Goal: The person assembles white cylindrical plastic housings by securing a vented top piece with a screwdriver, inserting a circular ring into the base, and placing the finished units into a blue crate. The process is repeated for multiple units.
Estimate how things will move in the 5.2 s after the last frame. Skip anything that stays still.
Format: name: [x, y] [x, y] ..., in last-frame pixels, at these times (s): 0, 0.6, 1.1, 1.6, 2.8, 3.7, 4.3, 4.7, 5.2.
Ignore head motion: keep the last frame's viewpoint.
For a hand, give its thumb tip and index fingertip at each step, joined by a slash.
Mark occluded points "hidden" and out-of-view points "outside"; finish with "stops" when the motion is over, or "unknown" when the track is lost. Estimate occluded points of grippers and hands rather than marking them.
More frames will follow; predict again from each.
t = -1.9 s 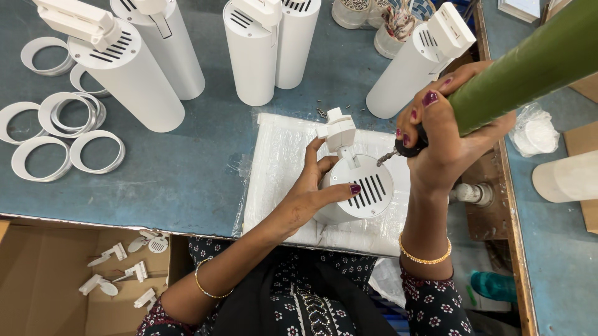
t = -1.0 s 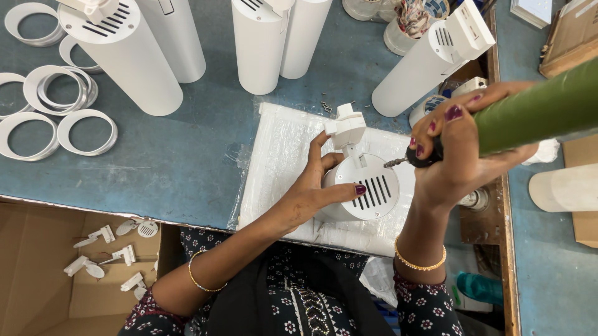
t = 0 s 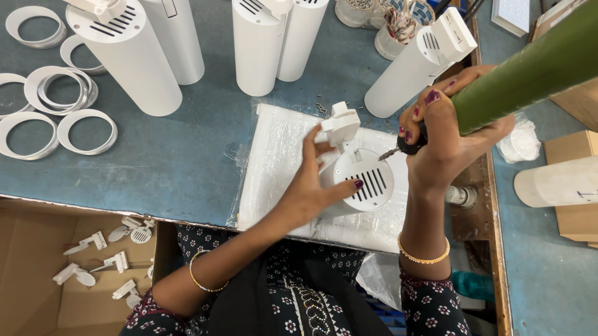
green electric screwdriver: [505, 89] [528, 142] [506, 165] [498, 181] [474, 93] [432, 75] [422, 61] [446, 64] [511, 134]
white cylindrical housing with vented top: [353, 185] [352, 197] [352, 197] [352, 197] [343, 190] stops
left hand: [359, 184]/[319, 117] [374, 154]/[379, 151] [388, 156]/[391, 146] [381, 121]/[370, 110] [363, 96]/[356, 123] [359, 96]/[362, 109] [356, 94]/[363, 104] [358, 90]/[361, 109] [357, 91]/[343, 120]
right hand: [439, 93]/[451, 92] [480, 125]/[506, 117] [454, 150]/[478, 141] [445, 164]/[473, 152] [404, 96]/[419, 86] [360, 100]/[376, 103] [358, 93]/[368, 95] [386, 81]/[395, 76] [439, 133]/[460, 130]

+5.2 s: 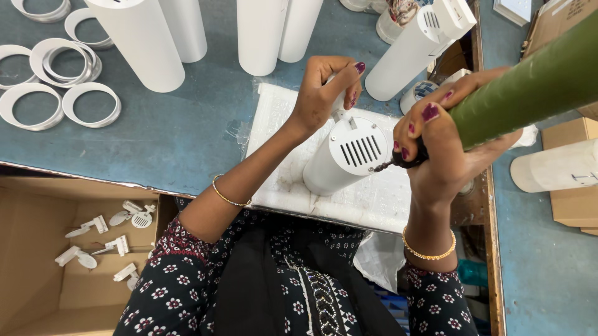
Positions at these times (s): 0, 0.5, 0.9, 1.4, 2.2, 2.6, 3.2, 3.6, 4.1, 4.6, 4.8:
green electric screwdriver: [505, 101] [500, 106] [497, 114] [493, 114] [494, 44] [488, 44] [493, 31] [524, 52] [573, 142] stops
left hand: [358, 69]/[343, 99] [357, 69]/[343, 101] [358, 70]/[345, 101] [363, 68]/[352, 101] [363, 70]/[355, 99] [357, 75]/[354, 95] [354, 55]/[356, 76] [352, 61]/[354, 82] [354, 69]/[356, 89] [355, 71]/[357, 94] [361, 74]/[361, 94]
right hand: [435, 103]/[456, 99] [441, 101]/[461, 97] [448, 105]/[465, 100] [440, 111]/[462, 103] [454, 41]/[466, 38] [444, 42]/[457, 45] [448, 37]/[458, 34] [485, 45]/[497, 46] [382, 134]/[391, 121] [381, 136]/[384, 127] [386, 140]/[388, 131]

